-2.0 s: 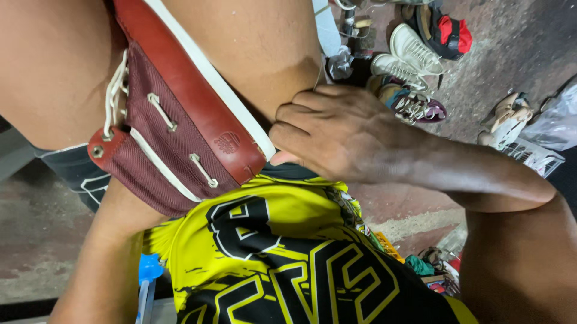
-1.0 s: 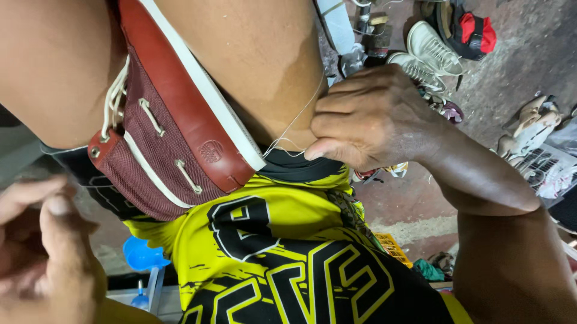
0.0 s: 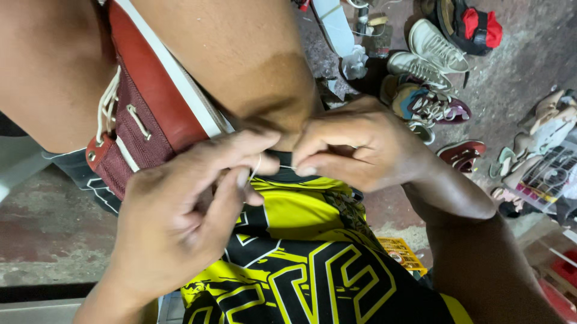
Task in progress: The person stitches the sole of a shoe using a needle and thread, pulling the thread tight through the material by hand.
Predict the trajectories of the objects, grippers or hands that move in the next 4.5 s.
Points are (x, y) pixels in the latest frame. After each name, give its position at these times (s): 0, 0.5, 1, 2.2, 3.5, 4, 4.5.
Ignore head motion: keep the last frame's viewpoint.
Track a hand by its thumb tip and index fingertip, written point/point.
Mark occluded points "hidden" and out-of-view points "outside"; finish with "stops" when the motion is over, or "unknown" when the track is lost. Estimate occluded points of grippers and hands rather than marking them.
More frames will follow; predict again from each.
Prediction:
red and maroon boat shoe with white sole: (158, 112) (165, 116) (169, 112) (177, 118) (182, 112) (177, 118) (179, 123)
wooden-handled stitching awl: hidden (360, 78) hidden (297, 143) (292, 130) (293, 142) (287, 150)
white stitching thread: (260, 164) (284, 125) (301, 152) (279, 133) (279, 125) (279, 138) (272, 144)
left hand: (248, 178)/(257, 134) (281, 190)/(255, 90) (290, 180)/(275, 86) (193, 171)/(179, 156) (197, 165)/(185, 150) (168, 186)/(175, 167) (198, 178)/(184, 167)
right hand: (299, 163)/(300, 164) (338, 69)/(344, 80) (447, 69)/(421, 63) (256, 175)/(256, 111) (247, 167)/(254, 112) (246, 178)/(254, 119) (250, 184)/(258, 121)

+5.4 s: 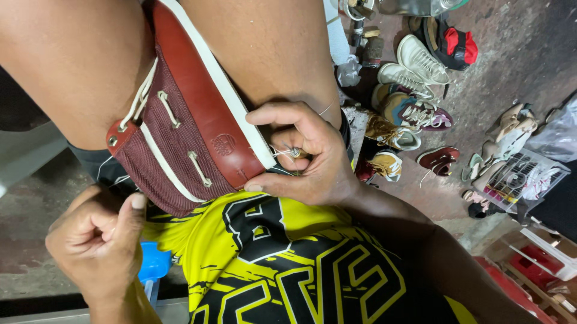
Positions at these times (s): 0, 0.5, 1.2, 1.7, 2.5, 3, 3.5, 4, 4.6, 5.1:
red and maroon boat shoe with white sole: (188, 121) (190, 110) (191, 123) (183, 134) (180, 131) (174, 138) (172, 146) (183, 145) (187, 129) (202, 146)
wooden-handled stitching awl: (296, 152) (300, 137) (337, 152) (304, 149) (296, 146) (369, 110) (324, 131) (323, 100) (395, 106) hidden
white stitching thread: (282, 152) (288, 136) (285, 144) (290, 162) (328, 94) (322, 143) (336, 80) (285, 158) (289, 116) (259, 112)
left hand: (143, 195)/(121, 235) (120, 194)/(113, 193) (212, 192)/(198, 142) (213, 199)/(201, 153) (155, 178)/(160, 144) (205, 205)/(175, 145) (203, 202)/(171, 146) (201, 207)/(175, 150) (171, 209)/(153, 134) (136, 226)/(155, 151)
right hand: (254, 187)/(257, 120) (261, 174)/(265, 101) (315, 193)/(308, 108) (270, 188)/(273, 133) (289, 177)/(284, 144) (355, 123)/(343, 137) (314, 151)/(312, 163) (307, 115)/(309, 137) (422, 79)/(369, 84) (277, 227)/(240, 228)

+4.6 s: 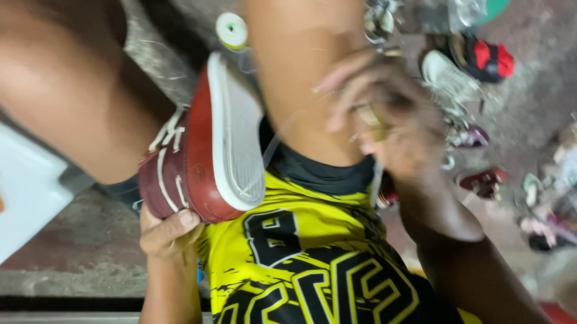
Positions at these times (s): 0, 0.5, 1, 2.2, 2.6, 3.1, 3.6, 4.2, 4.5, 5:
red and maroon boat shoe with white sole: (206, 148) (219, 163) (216, 162) (193, 164) (201, 154) (206, 152) (270, 129) (250, 130) (246, 129) (239, 135)
wooden-handled stitching awl: (371, 119) hidden hidden (255, 207) (260, 199) (309, 164) (358, 130) (354, 125) (348, 123) (344, 124)
white stitching thread: (281, 133) (256, 131) (256, 131) (256, 131) (256, 131) (256, 131) (256, 131) (137, 189) (137, 189) (131, 195)
left hand: (192, 217)/(179, 154) (165, 232)/(182, 168) (161, 236)/(174, 163) (238, 231)/(225, 191) (242, 221)/(227, 177) (248, 219)/(228, 170) (119, 232)/(117, 234) (241, 206)/(238, 205) (240, 208)/(238, 199) (221, 200)/(219, 178)
right hand: (388, 95)/(349, 101) (276, 230)/(240, 228) (252, 249)/(208, 247) (281, 211)/(262, 200) (280, 202)/(268, 200) (287, 207)/(285, 201) (344, 147)/(346, 141) (337, 143)/(338, 136) (334, 141)/(332, 133) (331, 141)/(329, 136)

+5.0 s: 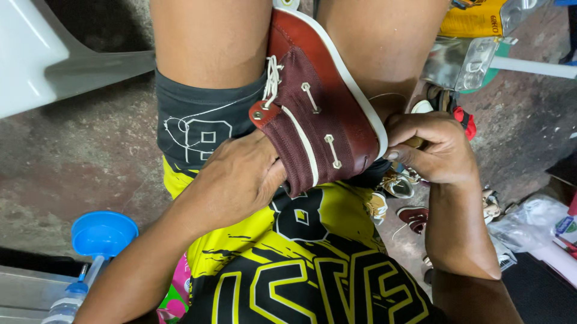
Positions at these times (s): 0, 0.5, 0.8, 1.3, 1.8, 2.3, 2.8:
red and maroon boat shoe with white sole: (320, 108) (320, 111) (315, 106) (310, 102) (311, 100) (293, 102) (296, 108)
wooden-handled stitching awl: (411, 142) (419, 153) hidden hidden hidden hidden hidden
white stitching thread: (206, 114) (272, 90) (324, 87) (374, 84) stops
left hand: (287, 163)/(291, 140) (221, 166)/(233, 176) (266, 162)/(282, 156) (307, 132)/(315, 124) (309, 135)/(317, 125) (285, 156)/(292, 132) (276, 159)/(279, 120)
right hand: (390, 152)/(390, 147) (388, 160)/(389, 155) (386, 160)/(383, 154) (370, 137)/(361, 130) (364, 135)/(357, 130) (370, 153)/(364, 143) (360, 163)/(378, 152)

